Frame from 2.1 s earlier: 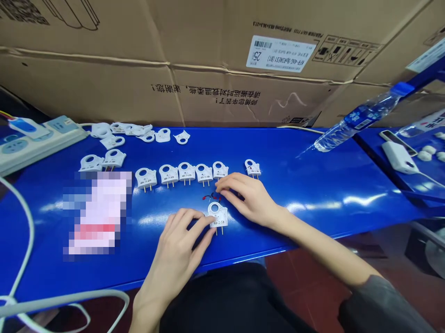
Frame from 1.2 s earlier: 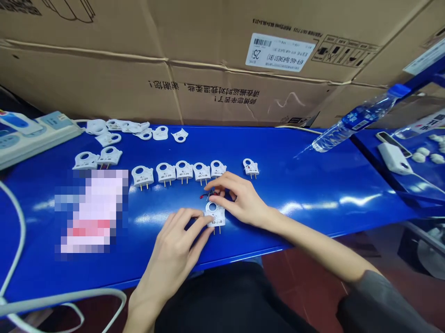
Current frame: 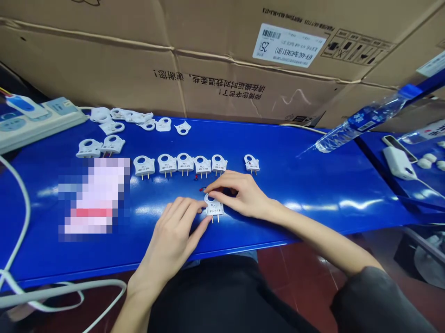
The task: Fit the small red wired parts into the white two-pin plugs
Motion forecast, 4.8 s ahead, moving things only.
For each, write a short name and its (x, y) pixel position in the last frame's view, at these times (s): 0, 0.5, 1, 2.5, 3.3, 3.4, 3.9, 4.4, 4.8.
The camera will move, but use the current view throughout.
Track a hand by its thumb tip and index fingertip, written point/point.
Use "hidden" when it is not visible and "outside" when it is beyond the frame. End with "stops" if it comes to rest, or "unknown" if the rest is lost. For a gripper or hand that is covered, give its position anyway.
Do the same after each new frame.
white two-pin plug: (214, 205) (215, 207) (213, 207) (220, 210) (236, 164) stops
small red wired part: hidden hidden hidden (215, 210) (234, 165) stops
left hand: (208, 216)/(207, 209) (209, 216)/(205, 201) (209, 216)/(205, 207) (208, 214)/(207, 207) (207, 215)/(207, 208) (207, 215)/(207, 207) (208, 216)/(207, 207) (208, 216)/(208, 207) (207, 215)/(206, 197)
right hand: (210, 195)/(204, 194) (211, 203)/(206, 203) (211, 205)/(208, 205) (219, 227)/(210, 200) (239, 173)/(229, 152) (239, 172)/(229, 150) (231, 171)/(224, 149) (222, 176)/(212, 155) (223, 181)/(213, 156)

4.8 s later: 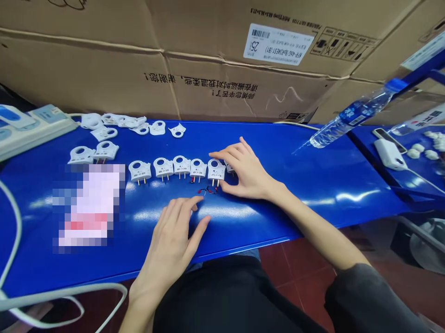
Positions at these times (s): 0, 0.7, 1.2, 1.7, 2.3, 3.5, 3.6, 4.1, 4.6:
white two-pin plug: (216, 170) (205, 208) (208, 207) (211, 206) (211, 207) (213, 206) stops
small red wired part: hidden hidden (216, 188) (216, 188) (208, 199) (211, 200) (211, 200) (211, 202) (211, 203)
left hand: (206, 216)/(204, 199) (205, 219)/(204, 218) (205, 219)/(207, 214) (206, 219)/(205, 212) (206, 219)/(206, 211) (207, 216)/(203, 205) stops
right hand: (221, 182)/(209, 157) (213, 219)/(193, 185) (220, 184)/(216, 184) (222, 186)/(219, 185) (213, 198)/(207, 199) (210, 205)/(206, 196) (210, 204)/(207, 195) (213, 223)/(206, 188) (215, 223)/(203, 189)

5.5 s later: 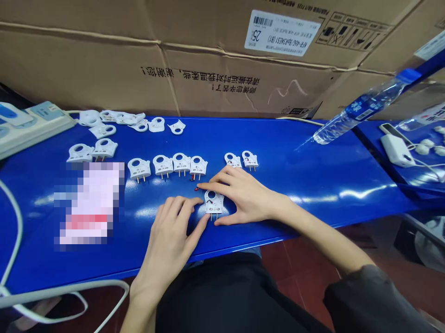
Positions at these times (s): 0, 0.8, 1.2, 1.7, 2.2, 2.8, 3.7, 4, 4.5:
white two-pin plug: (213, 202) (211, 200) (211, 197) (210, 185) (211, 184) (214, 169) (214, 165) stops
small red wired part: (211, 201) (209, 199) hidden hidden hidden hidden (212, 166) stops
left hand: (206, 214)/(203, 203) (204, 214)/(204, 203) (204, 215)/(206, 200) (205, 215)/(206, 186) (207, 215)/(205, 182) (202, 212)/(204, 197) (194, 209)/(194, 198) (191, 208)/(191, 197) (193, 207)/(190, 197)
right hand: (213, 225)/(198, 186) (213, 216)/(198, 189) (216, 212)/(198, 191) (212, 207)/(203, 178) (214, 202)/(204, 170) (218, 179)/(214, 159) (209, 186)/(208, 182) (202, 203)/(197, 198) (198, 202)/(202, 198)

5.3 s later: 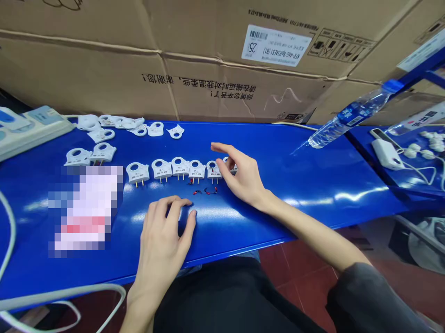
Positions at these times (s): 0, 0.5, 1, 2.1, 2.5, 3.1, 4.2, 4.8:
white two-pin plug: (213, 169) (212, 170) (214, 171) (215, 160) (213, 168) stops
small red wired part: (212, 170) (212, 170) (212, 170) (212, 170) (212, 170) (212, 170) (212, 170) (217, 189)
right hand: (219, 160)/(211, 146) (213, 167)/(211, 162) (211, 182)/(205, 157) (214, 171)/(209, 148) (208, 179)/(209, 159) (248, 191)/(243, 184) (212, 162)/(205, 155) (219, 196)/(220, 192)

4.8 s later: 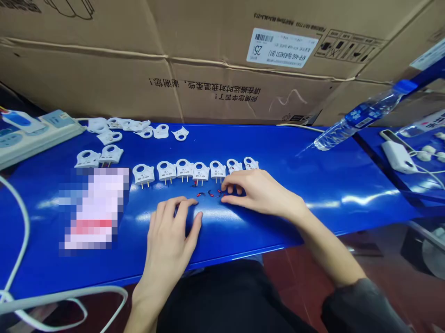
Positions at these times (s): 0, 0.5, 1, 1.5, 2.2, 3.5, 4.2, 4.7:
white two-pin plug: (218, 169) (218, 170) (218, 182) (217, 186) (216, 187) (219, 187) (219, 186) (220, 169)
small red wired part: (222, 191) (226, 182) (230, 165) (219, 180) hidden (217, 187) (217, 185) (218, 169)
left hand: (199, 212)/(196, 202) (212, 189)/(214, 170) (211, 198)/(217, 187) (210, 200)/(212, 188) (211, 200)/(209, 187) (212, 200)/(210, 187) (212, 201)/(206, 184) (209, 200)/(202, 183)
right hand: (223, 199)/(225, 194) (232, 182)/(230, 186) (235, 168)/(232, 167) (225, 181)/(219, 181) (219, 182)/(215, 186) (222, 192)/(218, 187) (227, 191)/(219, 185) (224, 173)/(220, 167)

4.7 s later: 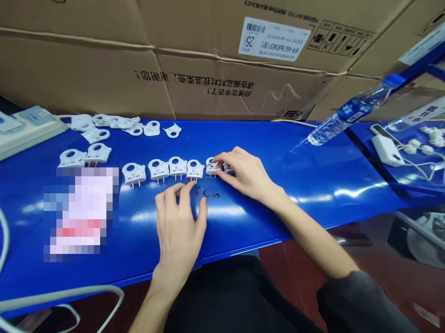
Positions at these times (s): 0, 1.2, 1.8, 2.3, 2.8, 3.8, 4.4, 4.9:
white two-pin plug: (195, 169) (197, 181) (203, 182) (206, 183) (205, 181) (195, 166) stops
small red wired part: (215, 195) hidden (204, 181) (204, 183) (203, 182) (193, 167) stops
left hand: (203, 198)/(196, 181) (192, 192)/(193, 185) (201, 195)/(203, 187) (205, 196)/(206, 188) (202, 195)/(204, 187) (188, 191)/(173, 175) (179, 185)/(175, 171) (171, 184)/(172, 177)
right hand: (217, 171)/(213, 164) (216, 183)/(209, 187) (209, 179)/(206, 181) (209, 179)/(202, 182) (212, 180)/(202, 169) (202, 174)/(203, 171) (200, 172)/(201, 170) (202, 199)/(206, 191)

